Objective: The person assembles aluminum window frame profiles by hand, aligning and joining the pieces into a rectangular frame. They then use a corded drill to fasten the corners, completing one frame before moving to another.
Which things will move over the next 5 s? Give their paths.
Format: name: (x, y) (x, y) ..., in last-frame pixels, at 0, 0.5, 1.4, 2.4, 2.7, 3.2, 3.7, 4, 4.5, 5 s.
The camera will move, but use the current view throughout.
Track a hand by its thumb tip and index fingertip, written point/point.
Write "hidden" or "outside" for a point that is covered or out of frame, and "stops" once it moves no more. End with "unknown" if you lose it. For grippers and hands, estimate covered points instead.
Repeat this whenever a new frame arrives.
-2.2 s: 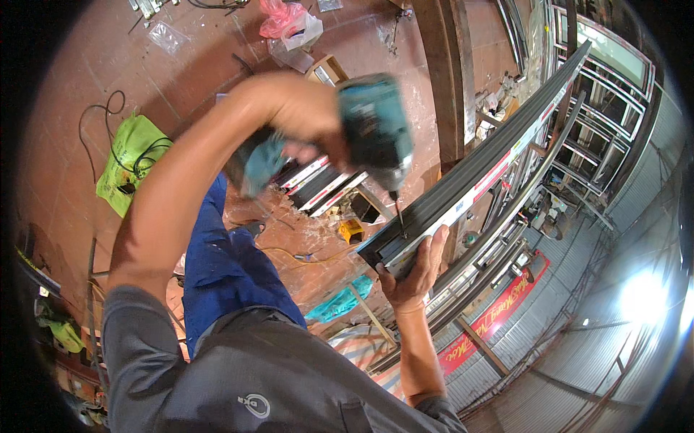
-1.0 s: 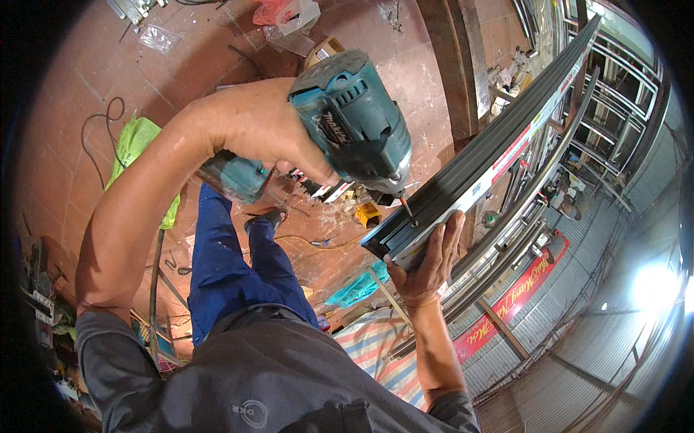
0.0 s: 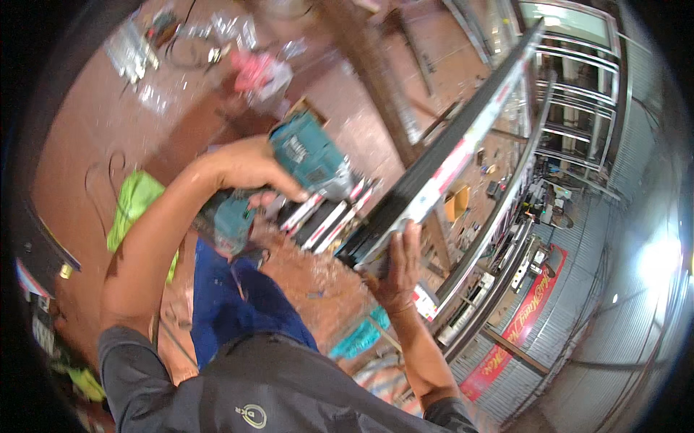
teal cordless drill: (300, 160) (200, 194) (367, 348) (264, 298) (261, 286) (261, 281) (266, 285) (256, 272) (257, 270) (257, 265)
U-shaped aluminum frame with white and red film: (450, 157) (460, 154) (460, 154) (456, 159) (457, 160) (460, 148) (462, 154) (462, 165) stops
left hand: (302, 200)/(294, 193) (219, 213)/(207, 185) (345, 381)/(360, 349) (403, 243)/(397, 202) (406, 245)/(400, 204) (408, 233)/(404, 192) (413, 241)/(410, 195) (409, 255)/(405, 202) stops
right hand: (357, 267)/(396, 231) (358, 255)/(378, 229) (319, 340)/(325, 331) (269, 306)/(299, 297) (269, 295)/(302, 286) (268, 293)/(301, 281) (287, 291)/(305, 284) (268, 295)/(289, 278) (272, 291)/(289, 275) (277, 274)/(296, 268)

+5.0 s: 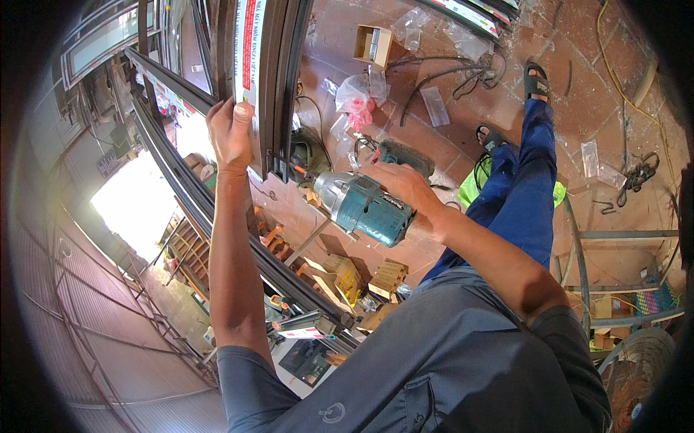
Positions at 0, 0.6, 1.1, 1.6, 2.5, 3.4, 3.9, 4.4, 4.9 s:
teal cordless drill: (369, 205) (397, 196) (615, 200) (620, 261) hidden hidden hidden hidden hidden
U-shaped aluminum frame with white and red film: (197, 102) (181, 110) (217, 123) (227, 145) outside outside outside outside outside
left hand: (244, 104)/(247, 108) (228, 98)/(214, 97) (270, 149)/(283, 142) (273, 184)/(292, 178) outside outside/(207, 6) outside outside outside
right hand: (374, 189)/(358, 176) (403, 190)/(379, 164) (607, 215)/(613, 208) (605, 244)/(608, 237) unknown

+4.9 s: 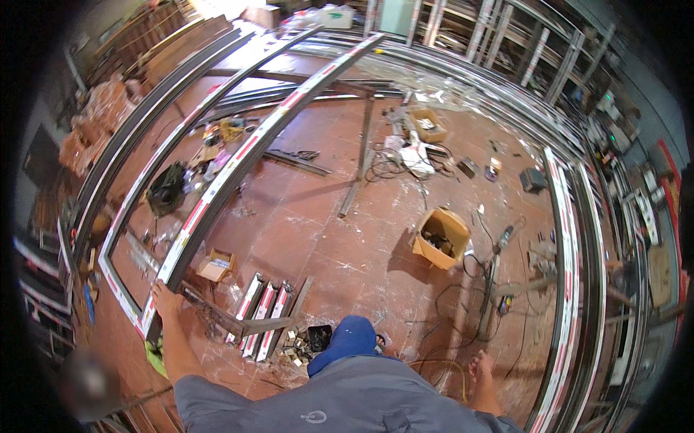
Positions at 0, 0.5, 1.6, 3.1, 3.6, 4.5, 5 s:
U-shaped aluminum frame with white and red film: (233, 168) (249, 175) (248, 100) (166, 121) (151, 130) (124, 149) (214, 199)
left hand: (175, 297)/(156, 279) (168, 292)/(155, 292) (214, 119)/(199, 111) unknown
right hand: (479, 351)/(476, 356) (404, 246)/(405, 249) (288, 126)/(288, 132) (267, 18)/(249, 21) unknown

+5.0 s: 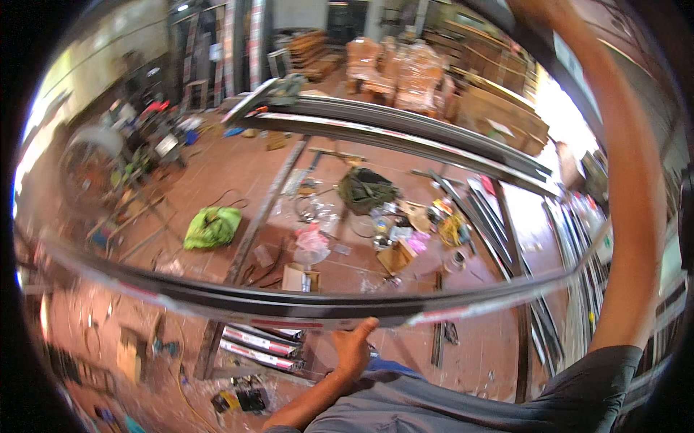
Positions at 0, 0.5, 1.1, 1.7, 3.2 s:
U-shaped aluminum frame with white and red film: (325, 309) (249, 331) (268, 336) (264, 273) (264, 273)
left hand: (359, 319)/(349, 313) (365, 334)/(361, 339) (378, 343)/(381, 348) (331, 401)/(323, 405) outside
right hand: outside (371, 124)/(392, 133) (368, 187)/(382, 196) (304, 258)/(301, 237) (215, 327)/(226, 309)

